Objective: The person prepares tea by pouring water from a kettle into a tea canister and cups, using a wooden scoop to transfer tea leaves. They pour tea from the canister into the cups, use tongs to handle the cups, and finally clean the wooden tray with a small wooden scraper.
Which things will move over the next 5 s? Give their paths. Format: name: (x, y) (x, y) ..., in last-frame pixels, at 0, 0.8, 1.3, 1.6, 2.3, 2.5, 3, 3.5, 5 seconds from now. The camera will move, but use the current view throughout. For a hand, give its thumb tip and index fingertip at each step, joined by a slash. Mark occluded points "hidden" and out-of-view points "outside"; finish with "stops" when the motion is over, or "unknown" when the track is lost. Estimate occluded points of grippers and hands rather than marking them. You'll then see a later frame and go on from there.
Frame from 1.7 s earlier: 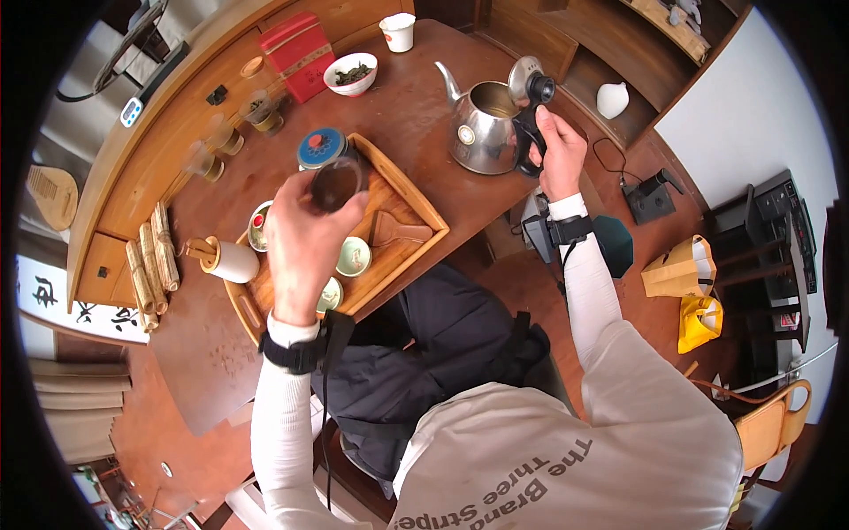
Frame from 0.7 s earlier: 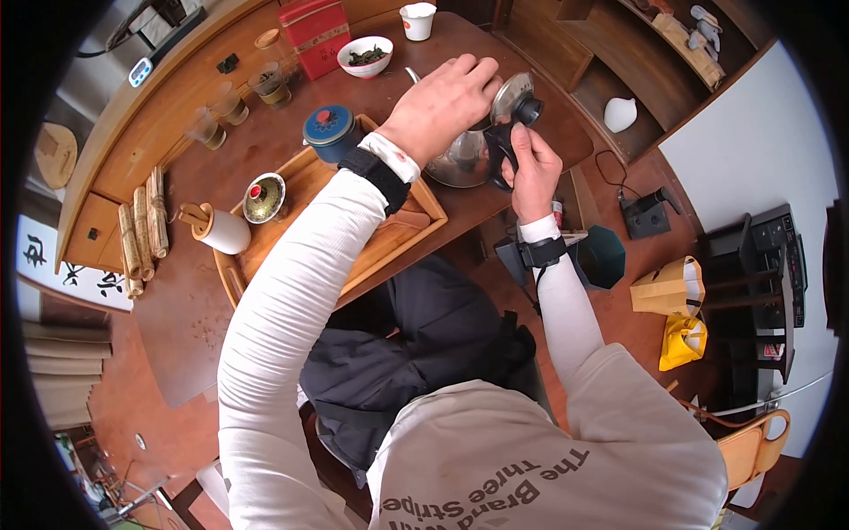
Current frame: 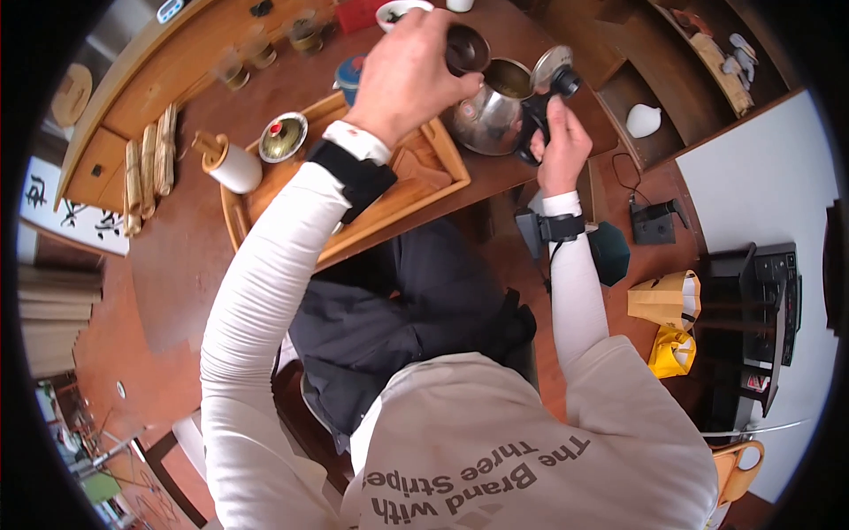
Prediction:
small dark brown cup: (464, 50) (299, 174) (317, 173) stops
stainless steel gooseneck kettle: (494, 114) (495, 111) (506, 111) (519, 108) (535, 105) stops
left hand: (474, 75)/(460, 21) (310, 185)/(276, 173) (326, 186)/(292, 170) (301, 194)/(268, 178) (249, 251)/(224, 227) (248, 252)/(224, 227) (244, 247)/(222, 223) (234, 229)/(213, 210) (231, 202)/(232, 197)
right hand: (553, 101)/(537, 100) (543, 88)/(543, 83) (558, 85)/(566, 82) (571, 85)/(583, 85) (573, 107)/(582, 110) (567, 109)/(580, 111) (470, 104)/(470, 121) (410, 121)/(428, 140) (352, 213)/(345, 189)

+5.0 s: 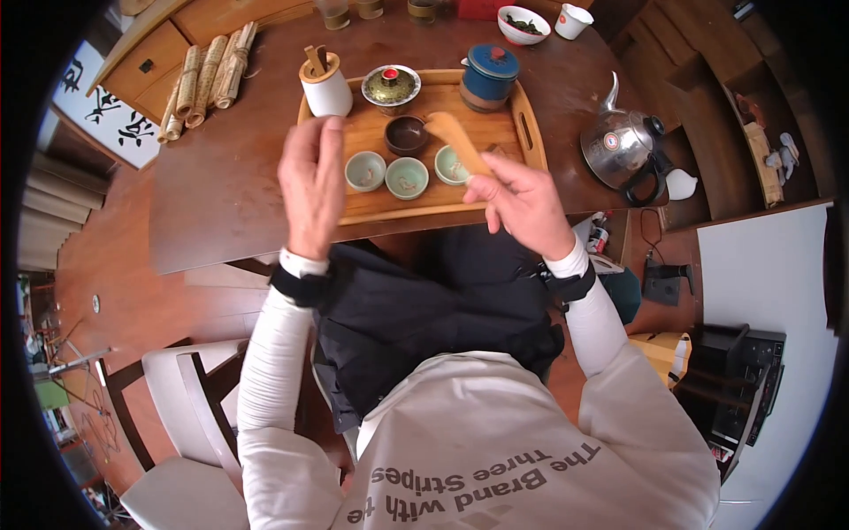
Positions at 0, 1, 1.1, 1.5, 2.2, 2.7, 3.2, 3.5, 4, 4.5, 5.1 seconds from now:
bamboo tea tongs: (460, 146) (483, 180) (483, 181) (481, 179) (482, 176) (479, 178) (480, 178) (482, 178) (491, 168) (500, 123) (523, 145)
left hand: (339, 127)/(336, 123) (313, 154)/(295, 126) (314, 154)/(294, 127) (314, 154)/(295, 127) (316, 155)/(297, 127) (317, 155)/(296, 127) (318, 155)/(295, 127) (318, 156)/(297, 128) (311, 152)/(294, 128) (294, 137)/(279, 121) (302, 143)/(289, 125)
right hand: (473, 185)/(465, 160) (505, 190)/(493, 178) (506, 191)/(494, 178) (505, 188)/(487, 170) (501, 184)/(492, 169) (503, 187)/(489, 173) (505, 187)/(489, 173) (507, 186)/(492, 171) (514, 178)/(507, 169) (511, 112)/(508, 107) (538, 144)/(523, 126)

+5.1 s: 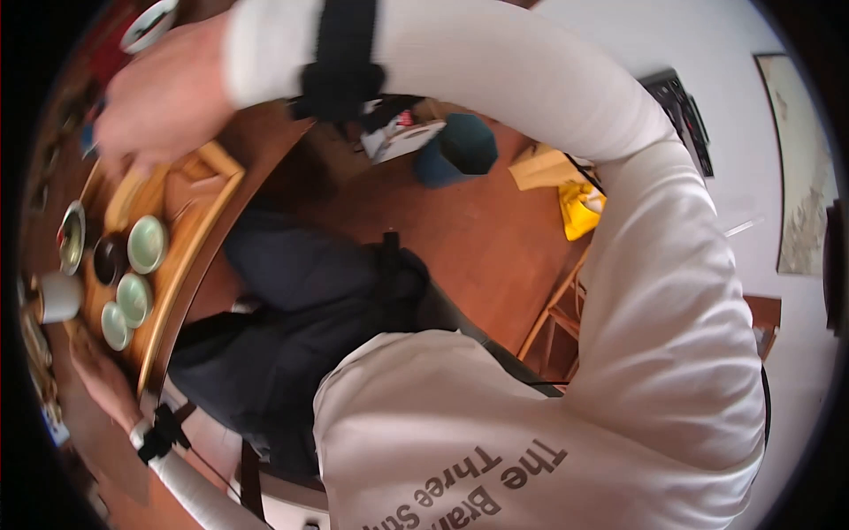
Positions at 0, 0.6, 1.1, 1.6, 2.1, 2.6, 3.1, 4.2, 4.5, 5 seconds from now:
bamboo tea tongs: (133, 192) (138, 199) (140, 207) (150, 243) (150, 249) (148, 242) (101, 251) (95, 183) (96, 157) (139, 235)
pale green teacup: (147, 244) (147, 244) (147, 244) (147, 244) (147, 244) (138, 245) (90, 268) (72, 223) (66, 202) (103, 281)
right hand: (135, 175)/(123, 171) (151, 180)/(139, 179) (151, 182)/(141, 181) (166, 212)/(155, 219) (160, 216)/(149, 225) (157, 215)/(154, 210) (114, 245)/(113, 245) (111, 144)/(133, 138) (116, 141)/(126, 142) (153, 199)/(150, 197)

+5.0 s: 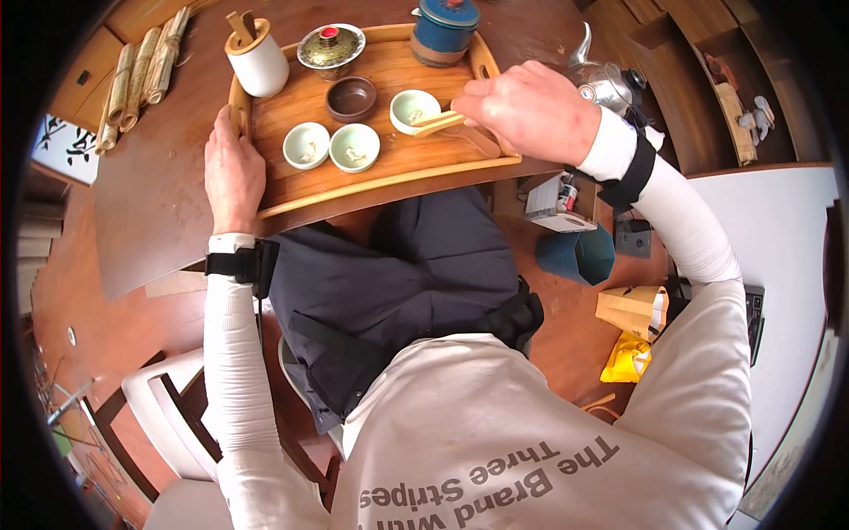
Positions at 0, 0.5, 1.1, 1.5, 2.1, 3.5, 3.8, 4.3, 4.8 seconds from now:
bamboo tea tongs: (444, 121) (433, 117) (383, 152) (379, 158) (380, 114) (445, 54) (400, 142) (389, 144) (333, 147)
pale green teacup: (415, 113) (393, 128) (375, 135) stops
pale green teacup: (354, 147) (354, 147) (354, 147) (354, 148) (338, 111) (392, 39) (347, 138) (327, 159) (317, 170)
right hand: (487, 118)/(482, 113) (483, 111)/(470, 104) (431, 135)/(414, 127) (424, 141)/(405, 133) (411, 115)/(410, 103) (464, 77)/(440, 87) (429, 142)/(438, 131) (436, 131)/(429, 123) (373, 128)/(366, 122)

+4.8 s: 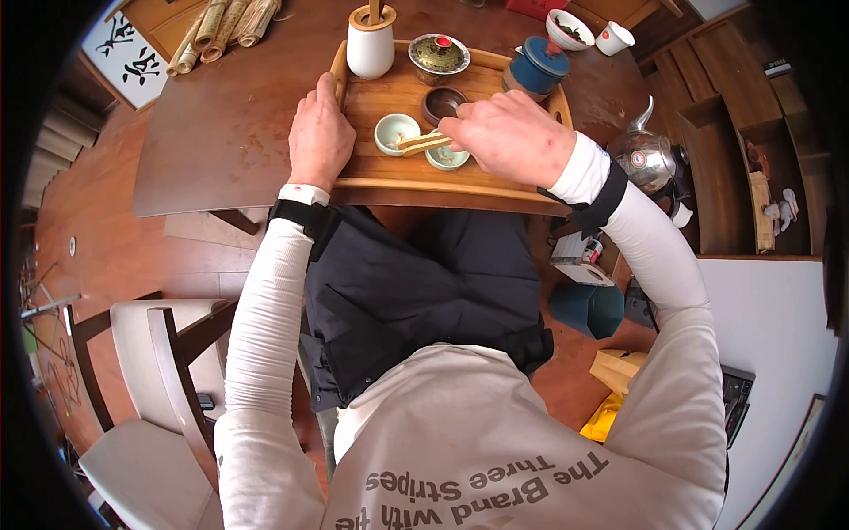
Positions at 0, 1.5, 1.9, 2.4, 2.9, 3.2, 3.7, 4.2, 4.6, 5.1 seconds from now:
bamboo tea tongs: (428, 142) (568, 103) (535, 80) (567, 71) (433, 125) (414, 148) (489, 91) (506, 104) (537, 134) (421, 110)
pale green teacup: (397, 134) (540, 75) (500, 53) (541, 34) (399, 109) (390, 135) stops
right hand: (470, 137)/(463, 130) (577, 125)/(554, 122) (554, 104)/(527, 104) (578, 92)/(547, 81) (466, 134)/(466, 125) (453, 143)/(449, 136) (512, 99)/(518, 92) (531, 110)/(539, 108) (556, 137)/(565, 136) (456, 111)/(462, 106)

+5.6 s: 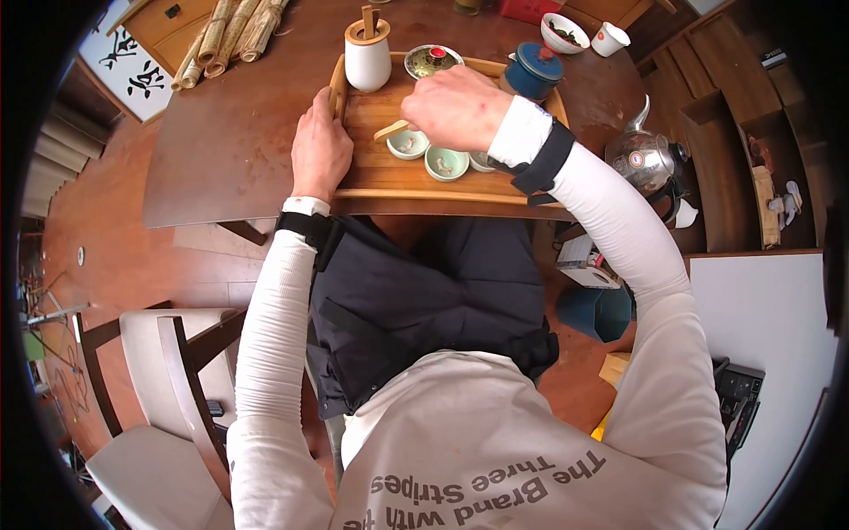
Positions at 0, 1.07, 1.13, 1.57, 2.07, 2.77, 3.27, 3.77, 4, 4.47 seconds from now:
bamboo tea tongs: (394, 129) (531, 121) (531, 128) (533, 150) (542, 139) (533, 150) (540, 148) (541, 151) (539, 156) (533, 170)
right hand: (424, 120)/(429, 120) (548, 130)/(547, 129) (549, 137)/(549, 137) (552, 153)/(553, 153) (559, 151)/(564, 151) (541, 164)/(552, 161) (551, 164)/(556, 157) (553, 166)/(560, 161) (553, 171)/(563, 170) (549, 187)/(565, 187)

